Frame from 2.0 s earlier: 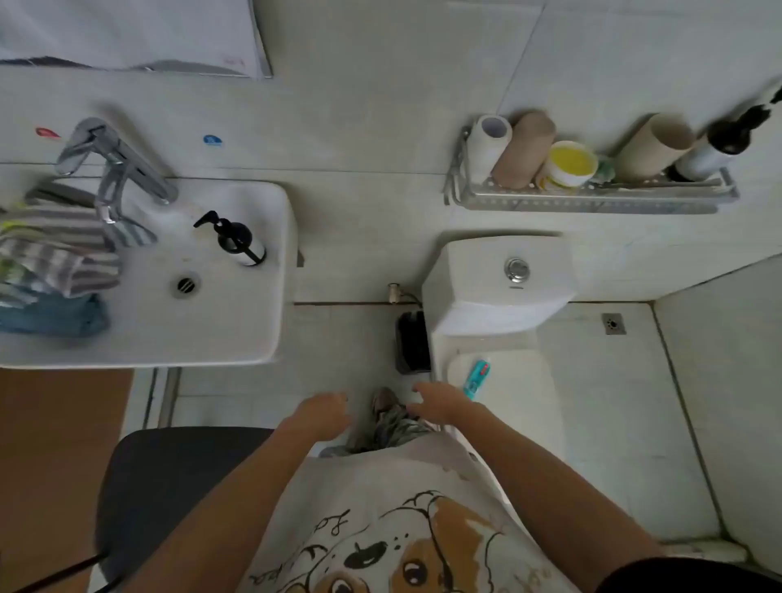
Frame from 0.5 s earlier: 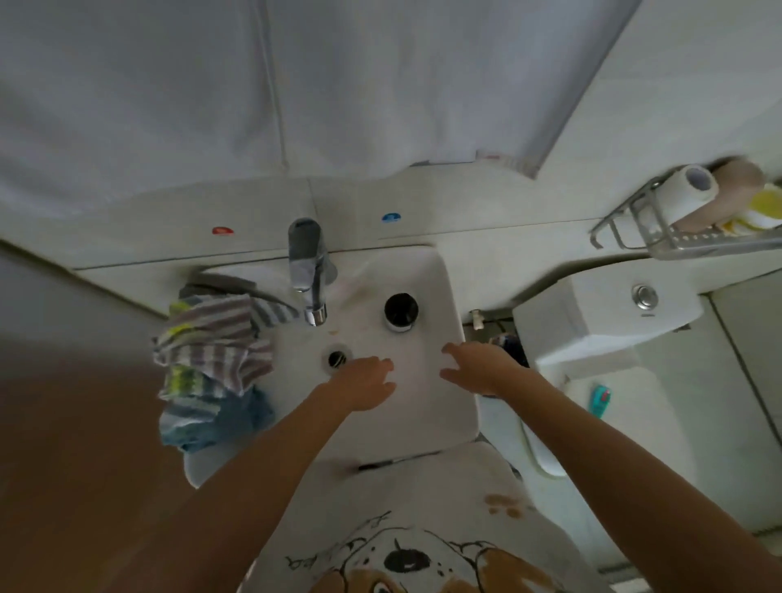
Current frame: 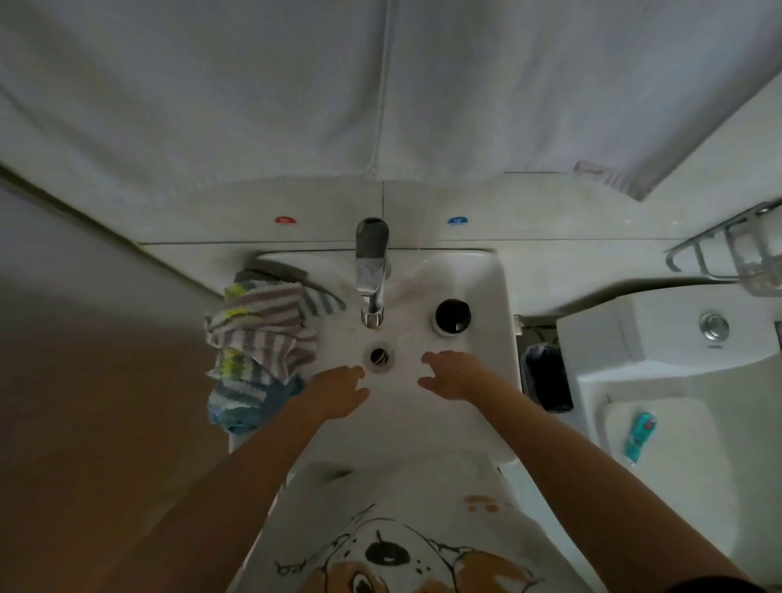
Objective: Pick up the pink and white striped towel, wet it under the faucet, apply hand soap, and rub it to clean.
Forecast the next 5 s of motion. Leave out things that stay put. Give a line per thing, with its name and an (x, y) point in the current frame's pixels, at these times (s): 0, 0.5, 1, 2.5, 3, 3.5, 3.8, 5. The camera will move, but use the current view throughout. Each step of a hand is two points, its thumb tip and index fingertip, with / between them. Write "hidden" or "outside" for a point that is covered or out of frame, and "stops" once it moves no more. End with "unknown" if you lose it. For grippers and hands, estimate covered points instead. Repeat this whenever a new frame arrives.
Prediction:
pink and white striped towel: (266, 330) (266, 330) (266, 330) (296, 347) (402, 356) (400, 347) (392, 341) (384, 336)
left hand: (368, 385)/(360, 371) (349, 377)/(345, 361) (376, 360)/(373, 339) (290, 334)/(287, 332) (393, 342)/(397, 347) (407, 352)/(407, 332) (391, 339)/(392, 331) (385, 338)/(386, 325)
right hand: (417, 375)/(423, 354) (381, 382)/(392, 361) (391, 359)/(391, 338) (383, 369)/(381, 349) (395, 346)/(396, 336) (397, 350)/(400, 352) (395, 359)/(397, 356) (370, 275)/(362, 244)

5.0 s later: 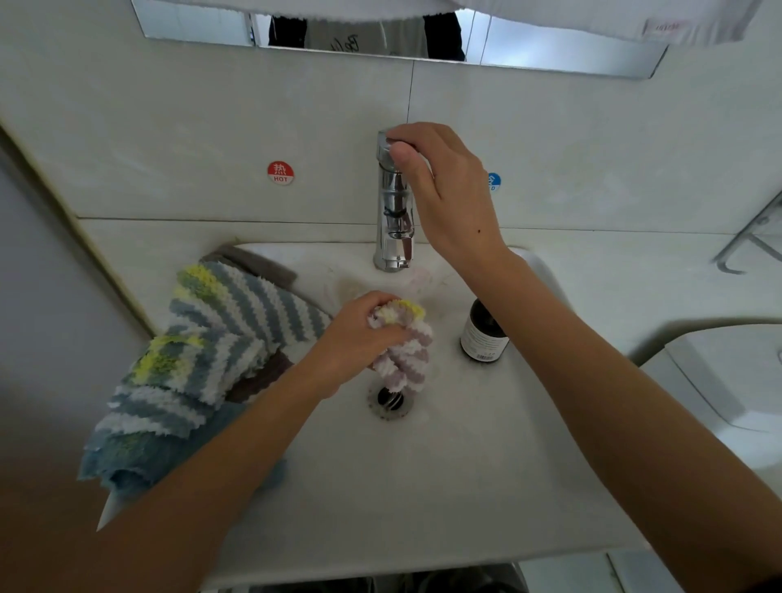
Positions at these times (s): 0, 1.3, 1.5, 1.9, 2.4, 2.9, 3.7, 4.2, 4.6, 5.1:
pink and white striped towel: (402, 344) (385, 343) (391, 345) (438, 344) (479, 319) (477, 313) (411, 333) (405, 338) (401, 361) (400, 322)
left hand: (409, 324)/(409, 303) (378, 341)/(395, 300) (395, 345)/(405, 306) (453, 323)/(446, 305) (485, 313)/(488, 285) (485, 313)/(485, 282) (405, 348)/(427, 292) (402, 344)/(407, 324) (405, 355)/(412, 333) (394, 288)/(411, 318)
right hand: (405, 139)/(387, 141) (408, 135)/(389, 144) (403, 163)/(392, 152) (490, 254)/(484, 234) (483, 302)/(486, 265) (479, 304)/(483, 271) (446, 297)/(426, 294) (452, 296)/(463, 312) (439, 297)/(441, 314) (415, 284)/(422, 319)

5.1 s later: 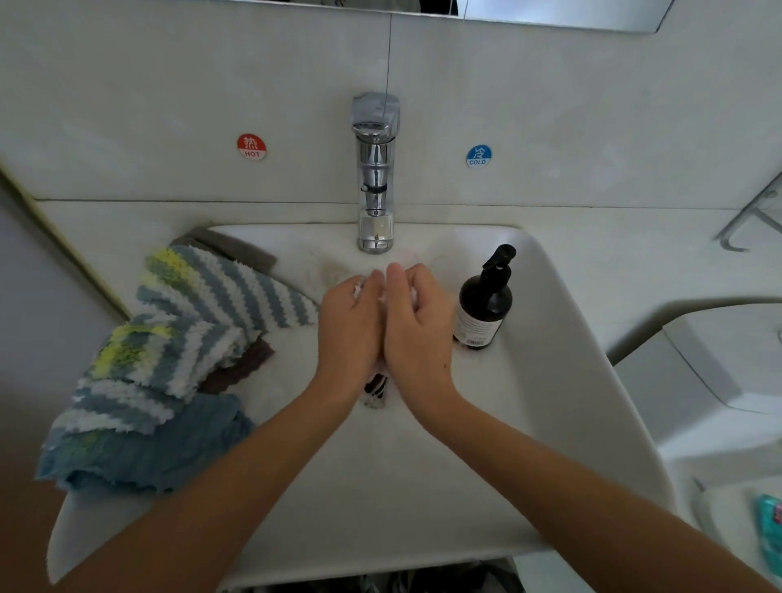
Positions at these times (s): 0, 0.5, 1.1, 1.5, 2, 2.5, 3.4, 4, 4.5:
pink and white striped towel: (381, 306) (396, 337) (382, 333) (390, 323) (412, 360) (378, 325) (379, 326) (384, 321) (406, 312)
left hand: (375, 270)/(394, 302) (382, 278)/(396, 317) (367, 260)/(379, 301) (374, 260)/(393, 299) (397, 284)/(407, 325) (382, 288)/(355, 306) (377, 315)/(389, 303) (381, 267)/(376, 306) (390, 283)/(399, 322)
right hand: (396, 265)/(402, 303) (402, 256)/(408, 290) (388, 269)/(388, 300) (393, 266)/(390, 297) (412, 258)/(419, 286) (368, 287)/(391, 330) (398, 310)/(404, 297) (390, 261)/(413, 292) (401, 268)/(400, 300)

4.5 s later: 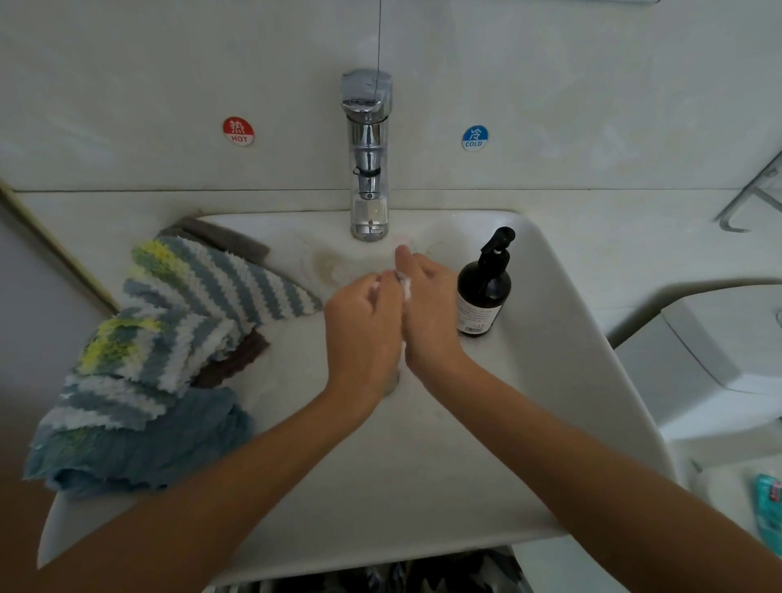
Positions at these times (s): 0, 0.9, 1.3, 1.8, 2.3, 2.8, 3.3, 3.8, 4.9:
pink and white striped towel: (402, 300) (386, 297) (404, 299) (368, 314) (367, 311) (357, 312) (370, 300) (388, 289) (367, 294)
left hand: (385, 269)/(395, 309) (369, 268)/(384, 307) (386, 273)/(398, 313) (354, 260)/(368, 300) (374, 255)/(353, 292) (349, 325)/(329, 327) (370, 306)/(377, 283) (375, 240)/(370, 257) (348, 244)/(360, 276)
right hand: (396, 254)/(396, 287) (385, 259)/(375, 295) (392, 253)/(385, 282) (374, 278)/(358, 311) (380, 250)/(402, 288) (373, 321)/(375, 302) (397, 307)/(399, 286) (399, 239)/(413, 268) (374, 259)/(360, 292)

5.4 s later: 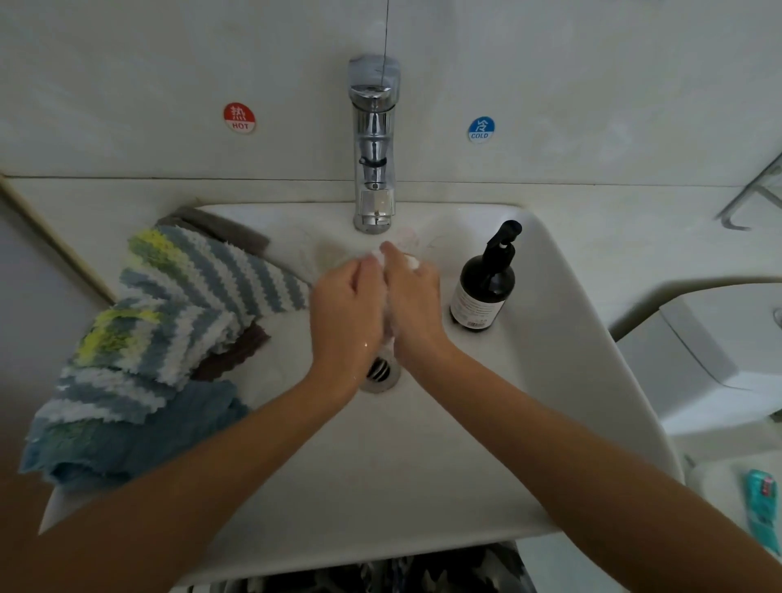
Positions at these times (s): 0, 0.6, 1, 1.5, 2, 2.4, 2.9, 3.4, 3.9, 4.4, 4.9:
pink and white striped towel: (386, 287) (386, 292) (377, 288) (385, 284) (387, 280) (368, 285) (376, 286) (393, 283) (377, 292) (397, 294) (405, 288)
left hand: (367, 255)/(384, 295) (366, 236)/(377, 278) (356, 230)/(367, 271) (370, 246)/(385, 289) (372, 235)/(352, 270) (362, 297)/(372, 269) (366, 305)/(364, 296) (385, 243)/(366, 283) (367, 247)/(374, 289) (382, 276)/(397, 305) (392, 267)/(394, 306)
right hand: (380, 248)/(364, 273) (390, 253)/(373, 286) (385, 254)/(366, 289) (389, 246)/(374, 276) (386, 233)/(402, 266) (381, 302)/(408, 290) (411, 298)/(410, 269) (395, 231)/(416, 265) (386, 250)/(378, 285) (392, 242)/(383, 267) (399, 267)/(385, 266)

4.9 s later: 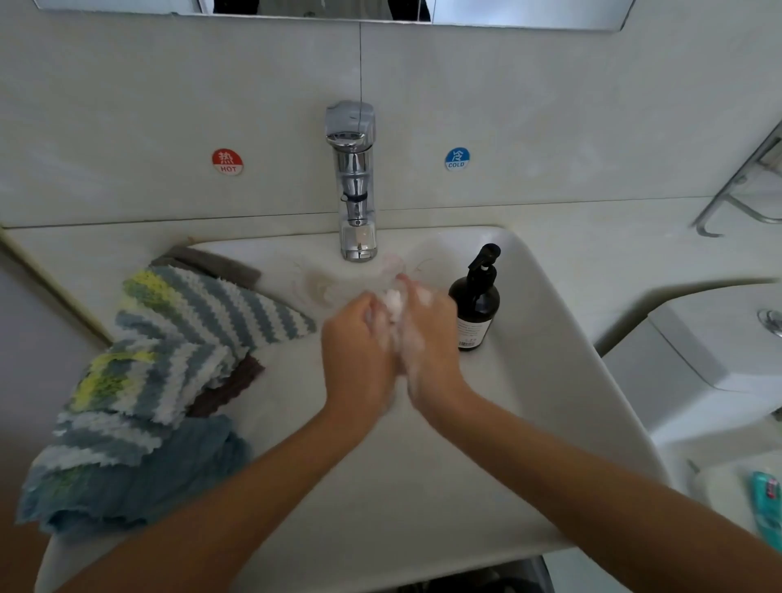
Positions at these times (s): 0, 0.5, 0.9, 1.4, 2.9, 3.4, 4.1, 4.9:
pink and white striped towel: (392, 315) (373, 319) (367, 313) (361, 316) (369, 317) (361, 315) (345, 324) (363, 333)
left hand: (378, 296)/(381, 334) (361, 294)/(364, 333) (343, 264)/(338, 309) (351, 279)/(348, 305) (361, 286)/(368, 309) (347, 298)/(364, 307) (333, 298)/(350, 314) (357, 318)/(363, 320)
right hand: (385, 296)/(372, 295) (379, 280)/(373, 312) (371, 277)/(380, 307) (368, 294)/(382, 309) (375, 281)/(373, 311) (369, 271)/(365, 293) (345, 287)/(343, 323) (363, 285)/(358, 314)

